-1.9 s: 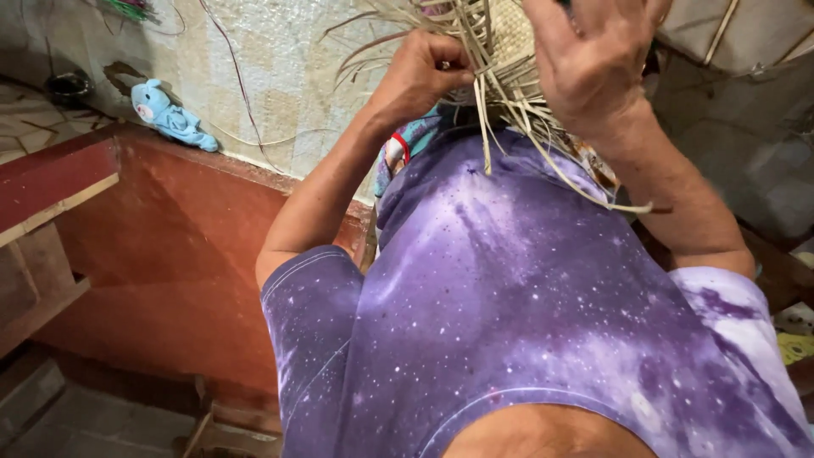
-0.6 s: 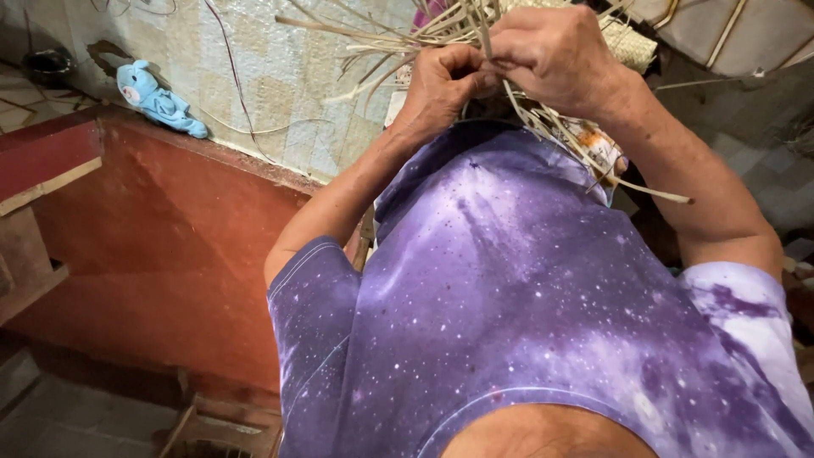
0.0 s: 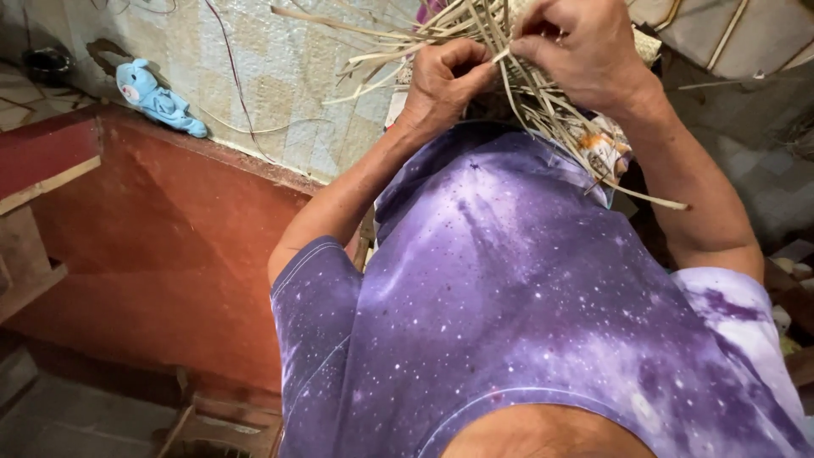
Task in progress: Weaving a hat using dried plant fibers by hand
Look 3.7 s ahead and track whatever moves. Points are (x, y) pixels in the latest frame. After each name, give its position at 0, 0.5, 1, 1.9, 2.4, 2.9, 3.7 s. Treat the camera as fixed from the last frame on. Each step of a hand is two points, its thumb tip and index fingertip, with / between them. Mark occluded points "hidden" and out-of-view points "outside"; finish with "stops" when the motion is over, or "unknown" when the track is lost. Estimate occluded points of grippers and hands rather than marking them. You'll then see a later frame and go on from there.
right hand: (509, 38)/(517, 39) (523, 22)/(532, 33) (524, 52)/(500, 42) (491, 60)/(495, 48) (497, 56)/(506, 53) unknown

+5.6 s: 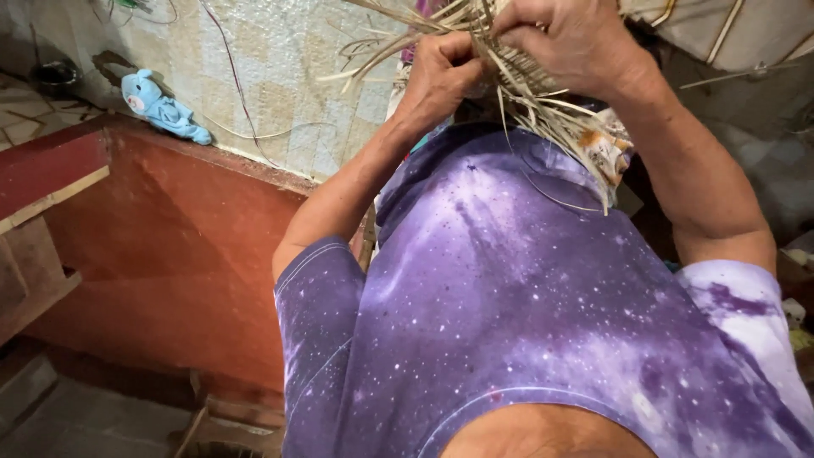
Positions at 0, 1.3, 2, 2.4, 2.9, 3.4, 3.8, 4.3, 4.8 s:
left hand: (488, 66)/(486, 74) (502, 46)/(475, 73) (487, 49)/(486, 36) (493, 52)/(476, 64) (494, 33)/(471, 71) (485, 86)/(463, 87) (482, 92)/(468, 91) (478, 83)/(469, 81) (490, 74)/(479, 75)
right hand: (504, 31)/(496, 36) outside/(564, 32) (510, 37)/(493, 37) (493, 59)/(519, 52) (515, 35)/(509, 23) (484, 80)/(489, 16) (493, 88)/(497, 0) (497, 96)/(507, 27) (469, 71)/(477, 69)

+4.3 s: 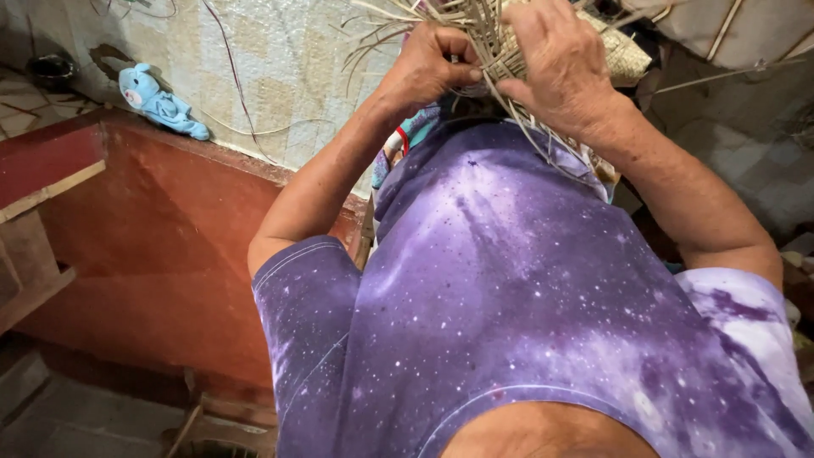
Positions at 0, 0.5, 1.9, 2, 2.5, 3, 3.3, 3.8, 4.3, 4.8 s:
left hand: (478, 79)/(469, 76) (490, 69)/(479, 70) (486, 50)/(482, 63) (483, 51)/(478, 67) (482, 49)/(476, 64) (481, 58)/(484, 60) (480, 54)/(480, 60) (484, 54)/(478, 69) (489, 62)/(480, 75) (489, 53)/(494, 50)
right hand: (497, 92)/(508, 21) (469, 65)/(478, 63) (507, 16)/(527, 30) (518, 7)/(546, 28) (500, 32)/(494, 33) (491, 26)/(478, 26) (476, 49)/(485, 46) (509, 62)/(491, 47) (487, 17)/(482, 30) (501, 23)/(485, 26)

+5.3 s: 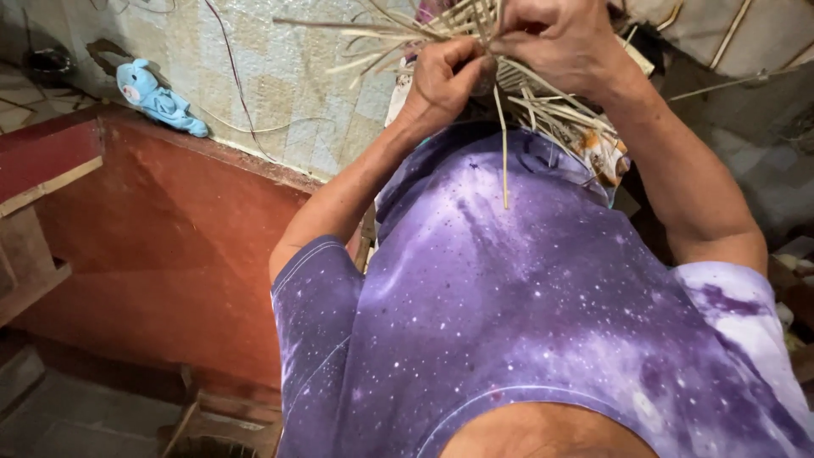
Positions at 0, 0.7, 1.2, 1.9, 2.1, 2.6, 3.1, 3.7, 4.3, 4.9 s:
left hand: (489, 62)/(469, 78) (499, 64)/(477, 78) (491, 67)/(476, 78) (495, 56)/(483, 70) (498, 51)/(467, 71) (498, 54)/(482, 62) (489, 54)/(482, 63) (494, 58)/(470, 69) (485, 68)/(463, 75) (473, 93)/(458, 93)
right hand: (491, 38)/(503, 45) (489, 40)/(493, 46) (510, 32)/(502, 37) (503, 69)/(506, 72) (528, 75)/(509, 78) (493, 101)/(504, 101) (509, 65)/(506, 56) (482, 79)/(500, 74) (517, 56)/(513, 13) (489, 88)/(501, 65)

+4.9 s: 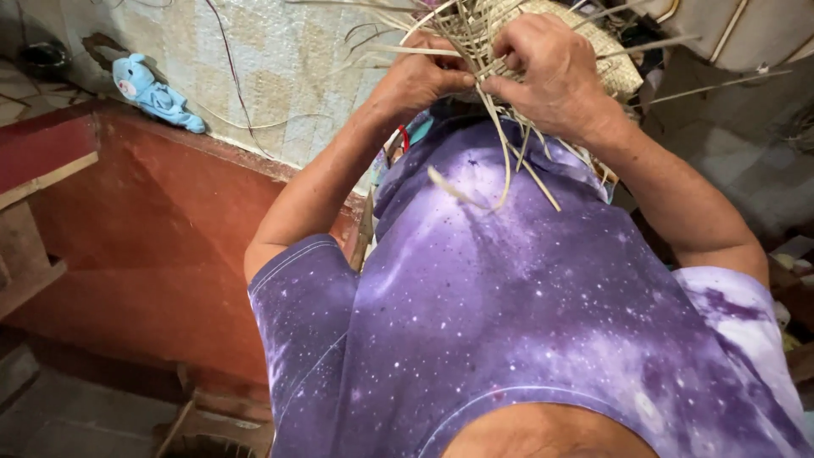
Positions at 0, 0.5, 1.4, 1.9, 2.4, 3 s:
left hand: (473, 86)/(459, 86) (474, 85)/(473, 81) (481, 81)/(475, 76) (484, 66)/(473, 78) (480, 66)/(479, 74) (483, 63)/(483, 68)
right hand: (490, 81)/(502, 57) (488, 92)/(500, 52) (453, 48)/(465, 41) (503, 39)/(516, 43) outside/(584, 11) (488, 68)/(499, 66)

